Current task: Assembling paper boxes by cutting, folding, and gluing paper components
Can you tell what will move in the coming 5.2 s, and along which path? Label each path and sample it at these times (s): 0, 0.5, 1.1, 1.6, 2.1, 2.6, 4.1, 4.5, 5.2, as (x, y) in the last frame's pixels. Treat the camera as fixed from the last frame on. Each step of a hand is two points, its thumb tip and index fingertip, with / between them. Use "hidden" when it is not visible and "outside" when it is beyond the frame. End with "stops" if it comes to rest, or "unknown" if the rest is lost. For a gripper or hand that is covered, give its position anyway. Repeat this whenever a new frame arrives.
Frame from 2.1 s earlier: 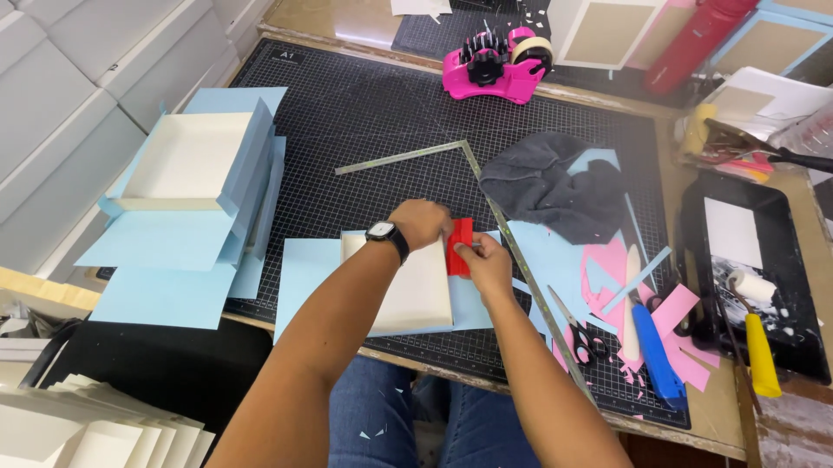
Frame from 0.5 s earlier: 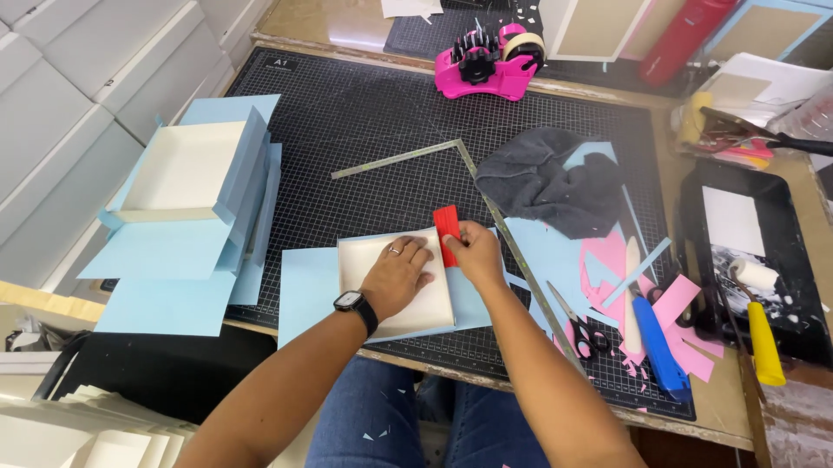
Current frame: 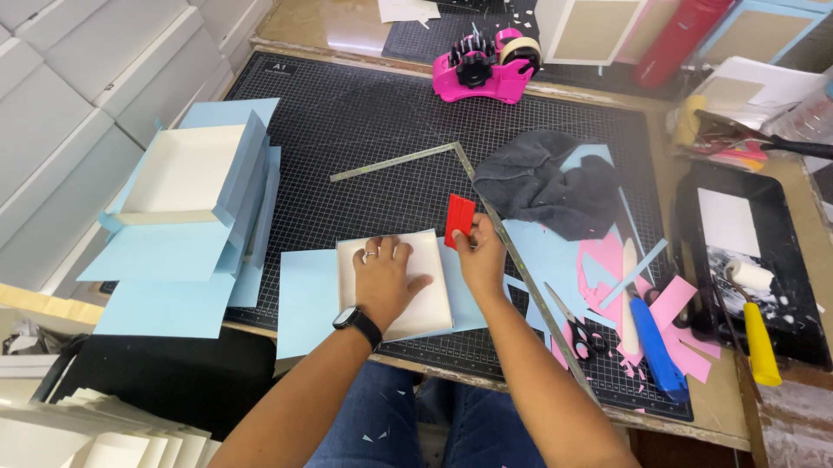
white box tray with blue paper flaps: (393, 286) (395, 286) (395, 285) (397, 295) (393, 305) (390, 314) (388, 316) (393, 316) (396, 338)
red plastic scraper: (458, 221) (441, 227) (472, 244) (472, 244) (472, 244) (459, 216) (485, 197) stops
black-handled scissors: (577, 328) (577, 328) (579, 327) (582, 327) (598, 313) (509, 266) (507, 357) (530, 350) (496, 358)
left hand: (425, 281)/(407, 255) (428, 280)/(398, 237) (425, 272)/(424, 274) (467, 316)/(488, 301) (460, 306)/(481, 301) (454, 317)/(479, 311) (461, 342)/(481, 288) (457, 321)/(481, 308) (464, 327)/(479, 338)
right hand: (455, 232)/(463, 221) (441, 237)/(448, 229) (536, 262)/(545, 245) (587, 345)/(600, 337) (598, 337)/(614, 330) (504, 259)/(505, 271) (521, 383)/(531, 382) (532, 375)/(541, 378) (486, 381)/(513, 374)

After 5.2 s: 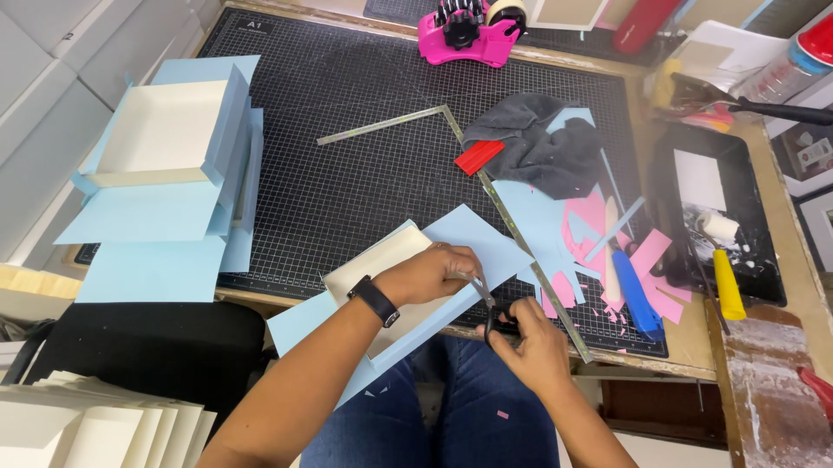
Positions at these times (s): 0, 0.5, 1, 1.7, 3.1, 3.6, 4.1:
white box tray with blue paper flaps: (397, 294) (403, 294) (409, 299) (411, 300) (406, 263) (413, 260) (410, 280)
black-handled scissors: (493, 309) (523, 288) (464, 271) (455, 257) (501, 197) (513, 334) (471, 338)
left hand: (464, 280)/(479, 290) (478, 303)/(483, 300) (419, 239)/(426, 191) (424, 231)/(425, 191) (409, 319)/(427, 308) (458, 326)/(453, 317) (455, 342)/(450, 328)
right hand: (485, 331)/(510, 324) (514, 312)/(536, 322) (470, 292)/(486, 288) (464, 276)/(475, 281) (490, 204)/(484, 215) (507, 354)/(529, 361) (473, 364)/(500, 347)

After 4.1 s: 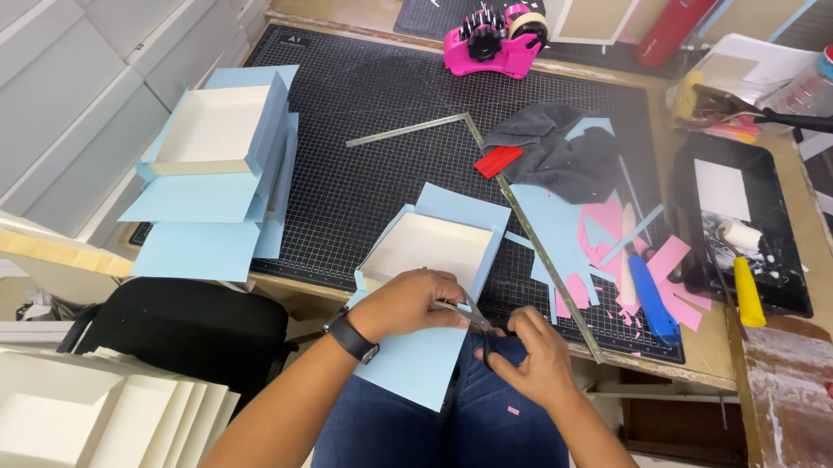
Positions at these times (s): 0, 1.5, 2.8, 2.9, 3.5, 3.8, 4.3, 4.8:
white box tray with blue paper flaps: (427, 266) (417, 269) (416, 269) (416, 270) (416, 286) (415, 285) (426, 291) (428, 291)
black-handled scissors: (483, 326) (531, 292) (536, 273) (538, 272) (506, 289) (507, 292) (525, 251) (469, 252)
left hand: (467, 325)/(462, 313) (485, 268)/(485, 224) (480, 254)/(496, 228) (476, 260)/(494, 246) (484, 268)/(490, 270) (488, 270)/(489, 272) (457, 249)/(477, 221) (433, 225)/(438, 191)
right hand: (484, 351)/(511, 336) (534, 320)/(548, 317) (541, 295)/(548, 297) (539, 297)/(549, 299) (506, 318)/(523, 303) (509, 315)/(522, 309) (520, 276)/(535, 281) (475, 270)/(491, 271)

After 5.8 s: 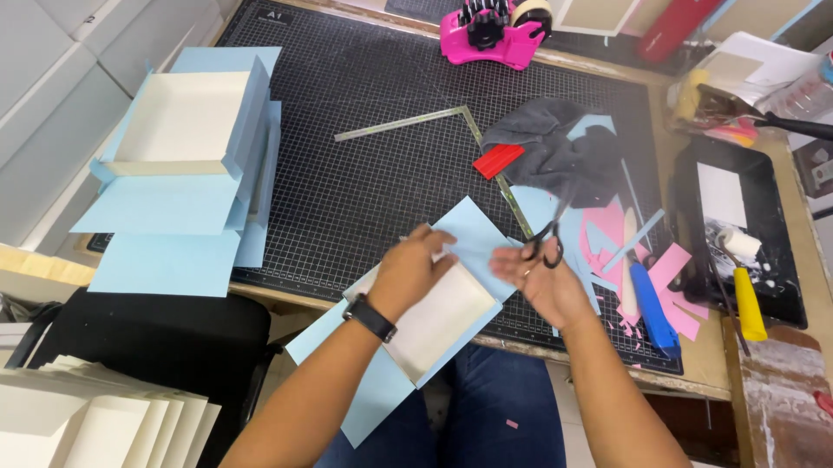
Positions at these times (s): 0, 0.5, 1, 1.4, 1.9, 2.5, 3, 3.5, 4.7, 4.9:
white box tray with blue paper flaps: (422, 309) (413, 292) (424, 263) (383, 258) (381, 258) (403, 284) (406, 288) (383, 259) (387, 247) (388, 246)
red plastic scraper: (497, 160) (497, 160) (497, 160) (497, 160) (497, 160) (497, 160) (497, 160) (497, 160) (502, 206) (475, 251)
black-handled scissors: (552, 230) (505, 207) (568, 246) (495, 197) (536, 277) (481, 334) (479, 334) (620, 277) (618, 288) (618, 288)
left hand: (451, 262)/(452, 248) (468, 275)/(461, 267) (436, 313)/(450, 303) (399, 309)/(412, 306) (440, 301)/(436, 294) (455, 328)/(438, 324) (455, 337)/(454, 330) (446, 297)/(443, 282) (449, 254)/(459, 254) (448, 255)/(459, 255)
right hand: (552, 237)/(525, 256) (509, 197)/(492, 210) (552, 252)/(534, 259) (497, 189)/(471, 207) (517, 290)/(519, 297) (489, 363)/(507, 343) (486, 351)/(504, 338) (610, 301)/(636, 301) (494, 205)/(498, 213) (470, 248)/(475, 252)

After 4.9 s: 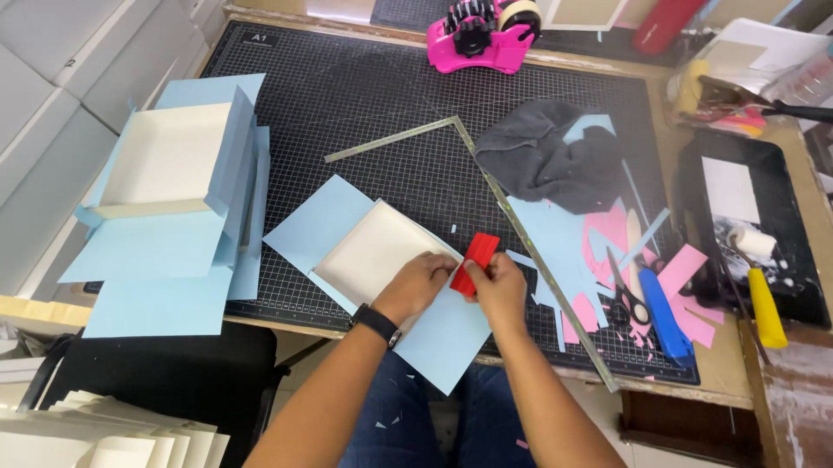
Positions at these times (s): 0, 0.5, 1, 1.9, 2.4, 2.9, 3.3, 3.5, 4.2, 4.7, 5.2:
white box tray with blue paper flaps: (385, 264) (388, 264) (389, 263) (387, 265) (387, 265) (387, 265) (387, 265) (391, 268) (399, 250) (410, 292) (428, 293)
red plastic scraper: (475, 264) (474, 267) (477, 265) (582, 213) (559, 182) (575, 169) (575, 206) (498, 302) (455, 316) (550, 298) (522, 324)
left hand: (447, 271)/(458, 268) (448, 270)/(459, 267) (449, 269)/(459, 267) (514, 208)/(510, 200) (528, 174)/(530, 176) (521, 183)/(521, 180) (424, 284)/(430, 273) (389, 344)/(396, 335) (435, 323)/(445, 309) (467, 304)/(420, 310) (410, 359)/(432, 338)
right hand: (469, 262)/(475, 264) (469, 260)/(474, 264) (472, 258)/(476, 261) (572, 214)/(576, 209) (557, 185)/(560, 189) (577, 187)/(581, 173) (568, 208)/(576, 211) (492, 299)/(499, 301) (453, 312)/(455, 313) (549, 297)/(549, 296) (527, 324)/(524, 320)

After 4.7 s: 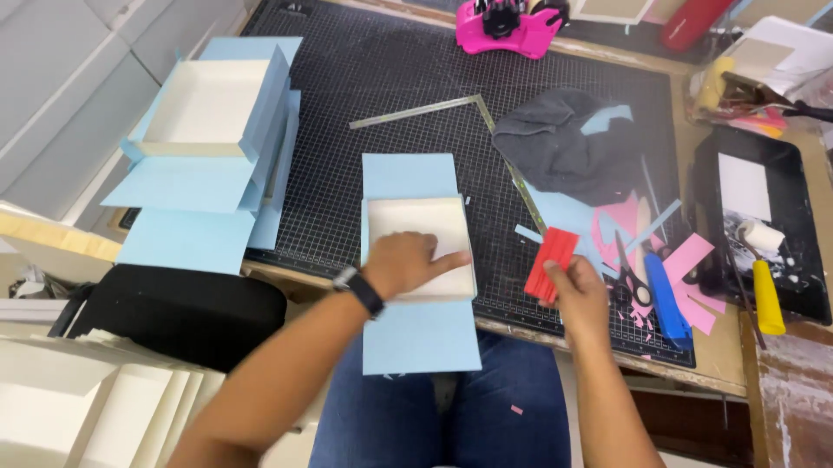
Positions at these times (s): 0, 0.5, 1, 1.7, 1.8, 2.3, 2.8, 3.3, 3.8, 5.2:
white box tray with blue paper flaps: (418, 248) (435, 255) (435, 257) (436, 257) (434, 256) (435, 258) (436, 262) (435, 269) (435, 267) (441, 258)
red plastic scraper: (551, 264) (522, 291) (493, 312) (512, 245) (503, 232) (501, 228) (556, 231) stops
left hand: (472, 256)/(426, 266) (414, 314)/(435, 297) (469, 322)/(479, 292) (480, 266)/(474, 233) (481, 266)/(476, 228) (482, 268)/(481, 231) (451, 230)/(452, 208) (420, 220)/(404, 225) (410, 207)/(404, 214) (500, 256)/(476, 199)
right hand: (550, 264)/(550, 265) (527, 292)/(525, 290) (490, 311)/(493, 314) (505, 244)/(508, 246) (505, 229)/(506, 230) (499, 224)/(499, 223) (446, 321)/(449, 297) (470, 322)/(454, 302) (464, 349)/(461, 295) (824, 236)/(812, 246)

